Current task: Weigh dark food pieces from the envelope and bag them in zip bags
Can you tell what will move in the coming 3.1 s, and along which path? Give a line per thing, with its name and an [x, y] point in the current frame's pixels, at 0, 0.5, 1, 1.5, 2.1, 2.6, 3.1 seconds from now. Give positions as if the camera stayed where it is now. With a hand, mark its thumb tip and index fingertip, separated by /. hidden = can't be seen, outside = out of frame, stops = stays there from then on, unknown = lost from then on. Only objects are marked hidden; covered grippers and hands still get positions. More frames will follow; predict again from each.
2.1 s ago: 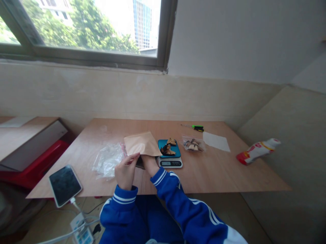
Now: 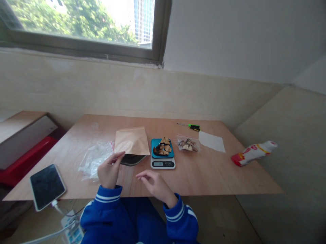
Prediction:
small dried food fragment: hidden hidden hidden hidden hidden [166, 155] [173, 156]
left hand: [123, 155]/[123, 153] [117, 161]/[117, 155] [113, 167]/[113, 165] stops
right hand: [142, 178]/[135, 178] [138, 184]/[132, 186] [160, 160]/[155, 158] [164, 148]/[161, 145] [163, 147]/[160, 144] [165, 154]/[164, 150] [177, 158]/[175, 157]

